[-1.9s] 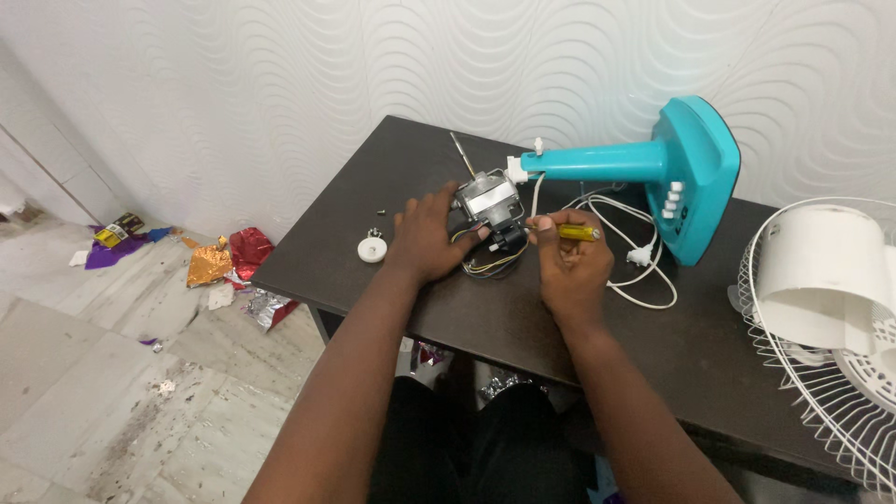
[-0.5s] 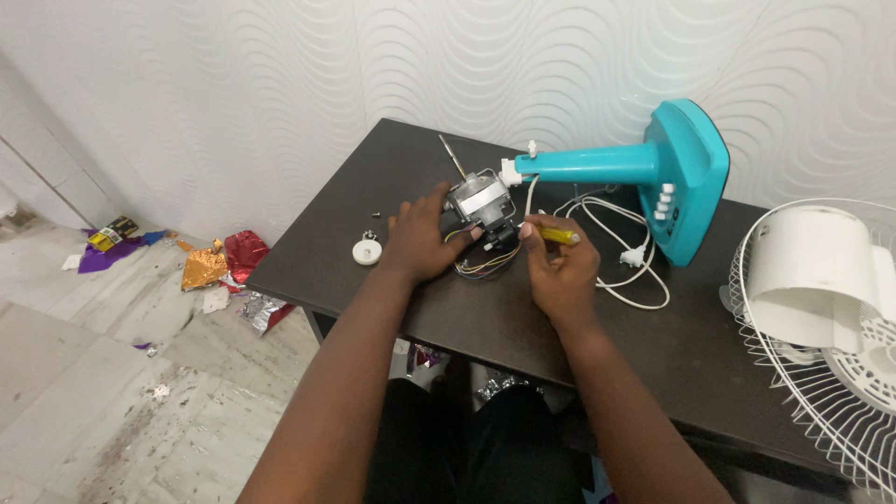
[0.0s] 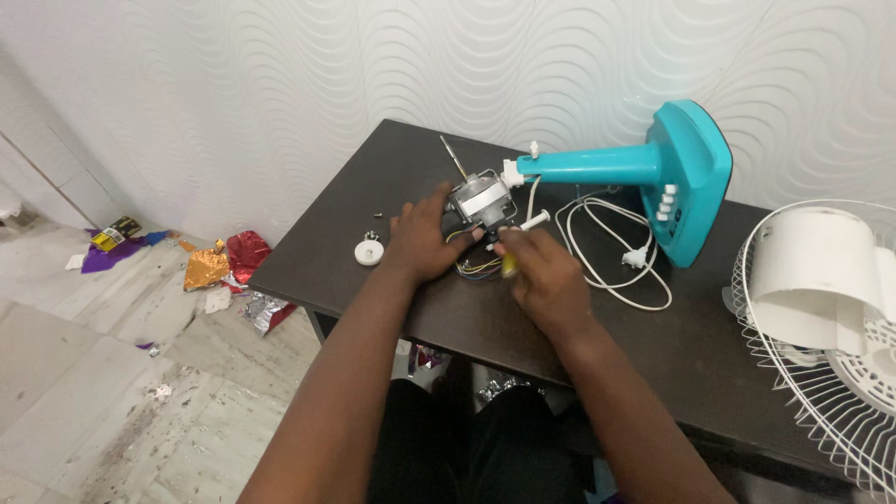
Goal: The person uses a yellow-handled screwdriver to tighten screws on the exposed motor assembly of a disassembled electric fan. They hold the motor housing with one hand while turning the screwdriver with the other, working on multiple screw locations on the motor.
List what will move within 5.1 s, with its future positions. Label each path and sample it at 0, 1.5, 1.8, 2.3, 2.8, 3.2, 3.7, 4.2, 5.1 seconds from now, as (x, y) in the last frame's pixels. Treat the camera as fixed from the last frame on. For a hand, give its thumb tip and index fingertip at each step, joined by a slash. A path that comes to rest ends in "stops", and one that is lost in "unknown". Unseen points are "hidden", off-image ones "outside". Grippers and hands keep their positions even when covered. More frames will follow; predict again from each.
yellow-handled screwdriver: (505, 253) (550, 231) (546, 229) (550, 229) (549, 231) (541, 222) (535, 210) (509, 241) (546, 214)
right hand: (498, 250)/(498, 231) (534, 221)/(534, 215) (531, 223)/(530, 218) (535, 220)/(534, 216) (531, 223)/(529, 219) (522, 216)/(525, 215) (519, 208)/(524, 209) (500, 233)/(504, 221) (520, 205)/(515, 202)

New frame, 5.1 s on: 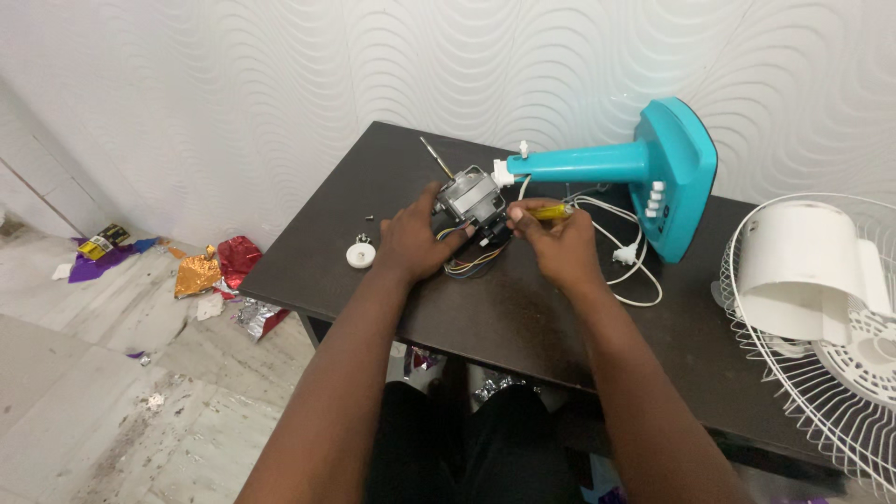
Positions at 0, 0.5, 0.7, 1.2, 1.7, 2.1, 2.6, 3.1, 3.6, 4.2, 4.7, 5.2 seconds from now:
yellow-handled screwdriver: (536, 213) (502, 245) (494, 248) (551, 229) (553, 232) (557, 227) (554, 222) (559, 219) (556, 218) stops
left hand: (470, 232)/(434, 182) (470, 234)/(434, 181) (470, 232)/(436, 182) (475, 232)/(437, 184) (486, 236)/(440, 193) (485, 238)/(444, 194) (475, 239)/(439, 186) (480, 248)/(450, 188) stops
right hand: (510, 205)/(506, 202) (493, 237)/(499, 223) (500, 259)/(494, 226) (537, 214)/(536, 215) (544, 218)/(535, 218) (556, 209)/(552, 208) (549, 207)/(551, 209) (556, 201)/(582, 194) (552, 201)/(583, 189) (565, 203)/(589, 177) (570, 202)/(593, 177) (562, 196)/(590, 177)

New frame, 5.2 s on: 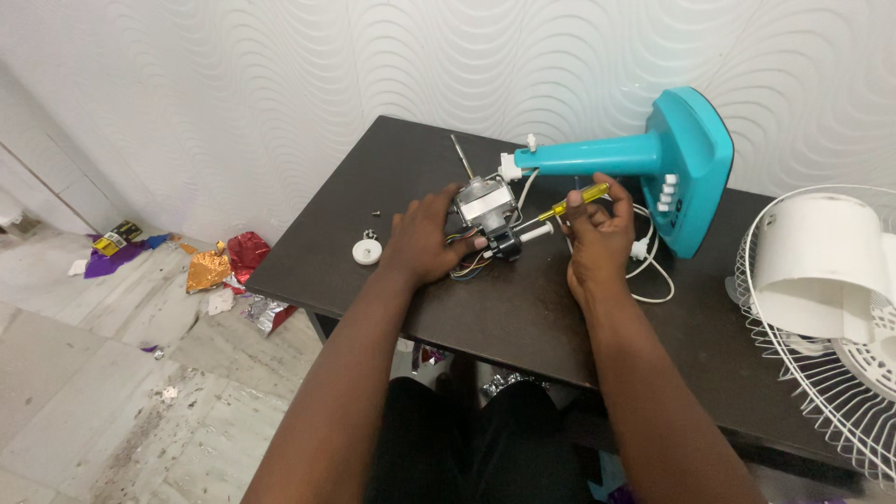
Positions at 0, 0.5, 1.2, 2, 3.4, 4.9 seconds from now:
yellow-handled screwdriver: (561, 207) (559, 206) (558, 205) (559, 203) (558, 205) (528, 218)
right hand: (569, 192)/(597, 172) (575, 200)/(600, 173) (569, 203)/(599, 174) (556, 200)/(600, 170) (559, 204)/(575, 186) (517, 227)/(521, 223)

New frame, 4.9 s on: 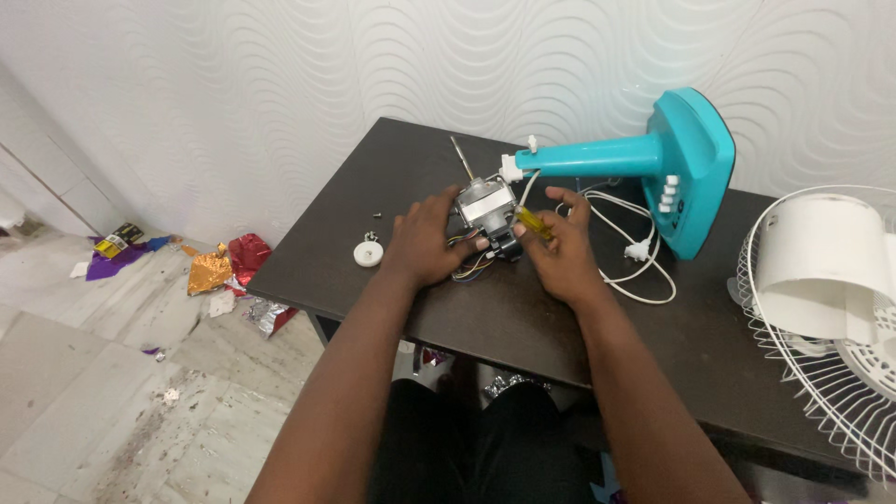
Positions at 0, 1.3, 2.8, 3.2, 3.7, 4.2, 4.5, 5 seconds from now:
yellow-handled screwdriver: (528, 220) (555, 227) (518, 254) (504, 262) (548, 245) (492, 269) (535, 250) (550, 244)
right hand: (517, 228)/(521, 225) (538, 217)/(538, 219) (501, 239)/(508, 234) (491, 246)/(502, 234) (522, 226)/(521, 225) (486, 245)/(498, 244) (515, 231)/(514, 236) (527, 225)/(523, 234)

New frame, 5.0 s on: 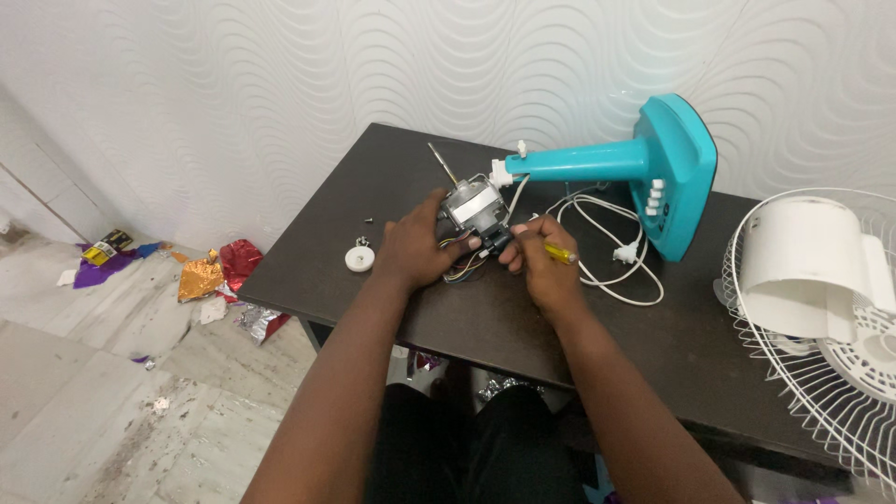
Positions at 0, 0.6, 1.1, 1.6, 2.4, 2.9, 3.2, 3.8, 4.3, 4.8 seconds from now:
yellow-handled screwdriver: (542, 246) (533, 242) (524, 238) (578, 219) (559, 231) (549, 235) (552, 238) (520, 257) (537, 253) (541, 249)
right hand: (519, 227)/(515, 236) (507, 226)/(515, 224) (506, 228)/(514, 224) (568, 202)/(555, 214) (545, 217)/(538, 225) (530, 225)/(526, 228) (531, 224)/(523, 226) (504, 241)/(513, 241) (519, 237)/(519, 241) (536, 241)/(528, 236)

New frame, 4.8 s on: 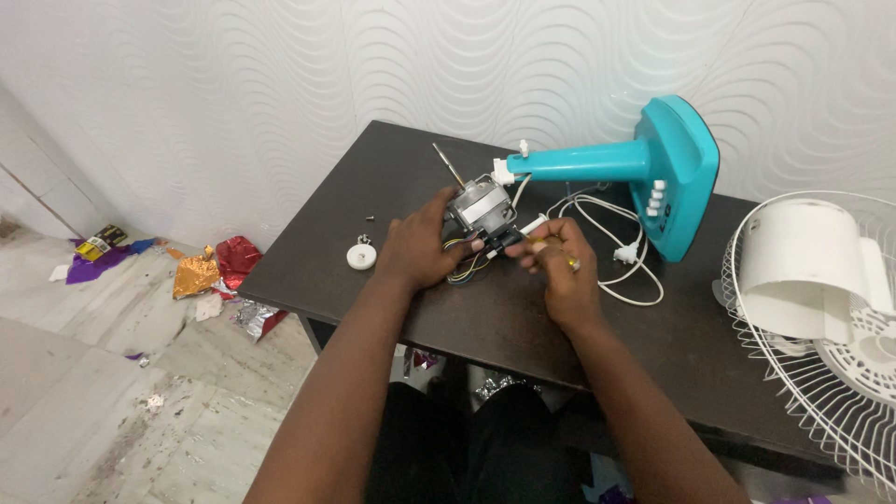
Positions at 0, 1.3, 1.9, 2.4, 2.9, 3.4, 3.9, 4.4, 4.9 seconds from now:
yellow-handled screwdriver: (546, 249) (538, 252) (526, 256) (522, 253) (530, 239) (532, 239) (532, 243) (521, 246) (508, 251)
left hand: (483, 245)/(451, 186) (481, 242)/(449, 185) (484, 243)/(448, 186) (482, 243)/(451, 186) (476, 239)/(449, 184) (462, 229)/(446, 190) (452, 225)/(446, 187) (438, 224)/(440, 187) (472, 228)/(437, 184)
right hand: (541, 241)/(532, 236) (538, 242)/(537, 248) (512, 244)/(527, 244) (504, 248)/(520, 250) (537, 243)/(536, 232) (539, 236)/(533, 237) (537, 238)/(532, 240) (530, 239)/(518, 248) (513, 248)/(515, 253)

